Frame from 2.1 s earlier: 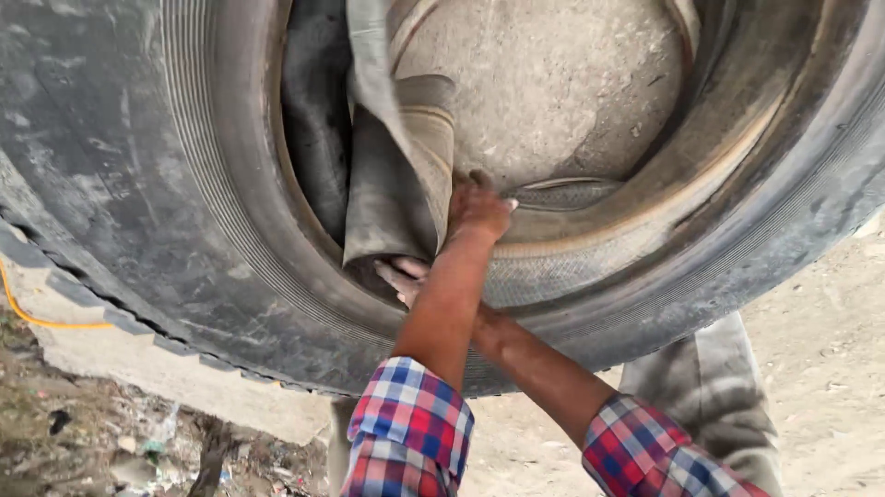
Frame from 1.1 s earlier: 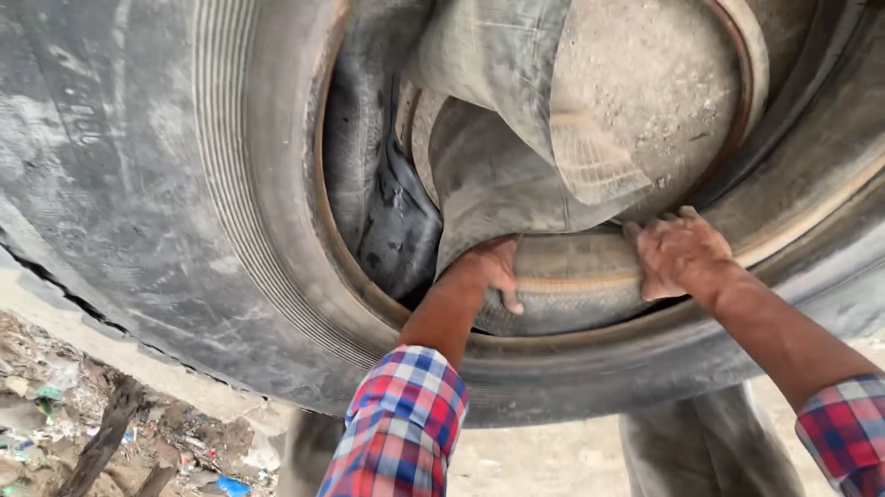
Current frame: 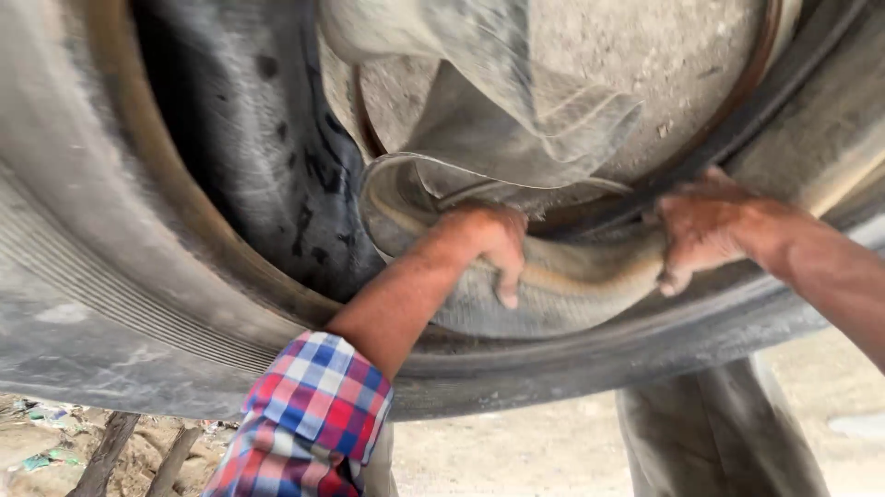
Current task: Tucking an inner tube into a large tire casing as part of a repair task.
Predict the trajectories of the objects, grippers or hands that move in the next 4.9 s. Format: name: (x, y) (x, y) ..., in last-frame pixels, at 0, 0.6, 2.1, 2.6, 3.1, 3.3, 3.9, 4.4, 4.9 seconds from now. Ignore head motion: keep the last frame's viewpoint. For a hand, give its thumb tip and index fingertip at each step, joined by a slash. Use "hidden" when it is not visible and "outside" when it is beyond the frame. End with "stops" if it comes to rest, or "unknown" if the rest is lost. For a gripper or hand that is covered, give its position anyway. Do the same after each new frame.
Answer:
grey rubber inner tube flap: (553, 228) (544, 206) (541, 208) (520, 254) (502, 221) (487, 212) (479, 218) (476, 229) (493, 242)
left hand: (507, 313)/(500, 260) (514, 300)/(504, 263) (619, 263)/(609, 242) (427, 167)/(419, 103) (421, 254)/(433, 186) (419, 252)/(425, 187) (450, 275)/(443, 222) (468, 306)/(452, 247) (470, 302)/(457, 246)
right hand: (671, 303)/(655, 246) (675, 278)/(634, 223) (602, 276)/(593, 227) (492, 307)/(493, 232) (485, 310)/(501, 219) (487, 312)/(506, 227) (492, 325)/(496, 236) (518, 323)/(517, 236) (526, 330)/(525, 254)

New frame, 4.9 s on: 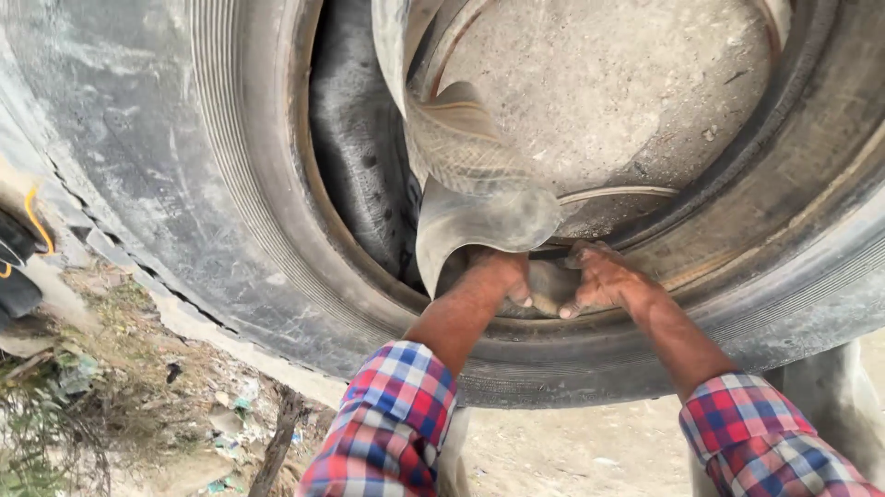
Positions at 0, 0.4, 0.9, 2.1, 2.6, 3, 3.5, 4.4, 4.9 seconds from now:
large black truck tire: (484, 186) (484, 186) (484, 186) (463, 229) (404, 269) (391, 283) (408, 232) (540, 222) (521, 199)
grey rubber inner tube flap: (526, 242) (533, 245) (556, 220) (497, 217) stops
left hand: (513, 293)/(502, 251) (522, 306)/(517, 264) (546, 312)/(539, 263) unknown
right hand: (565, 316)/(565, 254) (560, 307)/(572, 268) (590, 324)/(599, 296) (538, 379)/(588, 318) (538, 372)/(595, 312) (496, 363)/(565, 336) (405, 358)/(487, 337) (411, 374)/(492, 349) (407, 363)/(484, 342)

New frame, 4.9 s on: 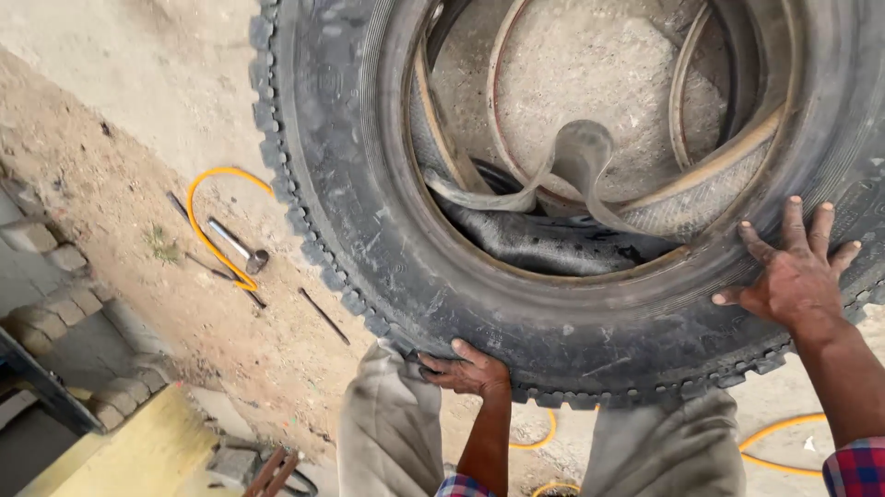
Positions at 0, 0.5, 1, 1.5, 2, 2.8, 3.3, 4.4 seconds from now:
large black truck tire: (588, 166) (578, 164) (524, 172) stops
grey rubber inner tube flap: (602, 186) (602, 186) (561, 192) (553, 206) (537, 210) (547, 208) (548, 218) (559, 231)
left hand: (453, 341)/(418, 358) (431, 310)/(393, 314) (457, 167)/(476, 126) (470, 166)/(479, 133) (495, 157)/(475, 133) (487, 165)/(466, 138) (476, 159)/(474, 158) (473, 219)/(490, 172)
right hand: (715, 305)/(743, 232) (665, 232)/(681, 195) (511, 212)/(541, 185) (488, 228)/(508, 163) (470, 222)/(493, 182) (462, 207)/(495, 189) (461, 209)/(491, 187) (546, 267)/(544, 212)

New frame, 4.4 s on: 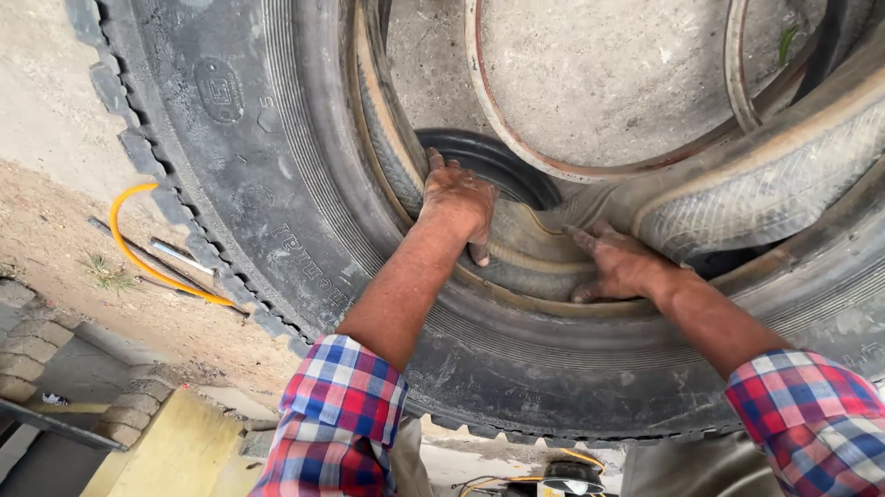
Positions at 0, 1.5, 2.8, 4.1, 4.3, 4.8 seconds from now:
grey rubber inner tube flap: (581, 242) (584, 231) (581, 247) (615, 240) (619, 234) (613, 245)
left hand: (476, 270)/(485, 190) (461, 212)/(463, 192) (449, 193)/(438, 192) (690, 274)/(639, 189) (695, 276)/(635, 188) (713, 244)/(647, 204)
right hand: (577, 304)/(561, 224) (480, 244)/(497, 222) (457, 264)/(470, 231) (744, 251)/(686, 165) (745, 241)/(686, 158) (756, 244)/(720, 178)

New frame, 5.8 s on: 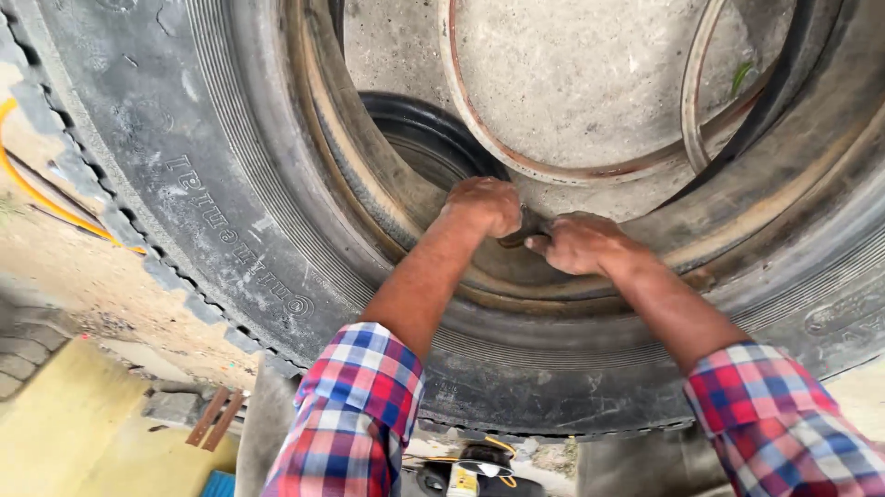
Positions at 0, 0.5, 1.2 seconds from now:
grey rubber inner tube flap: (539, 269) (533, 269) (521, 259)
left hand: (508, 216)/(508, 208) (518, 228)/(492, 216) (480, 213)/(469, 211)
right hand: (539, 241)/(572, 247) (529, 240)/(539, 245) (561, 173)/(570, 160)

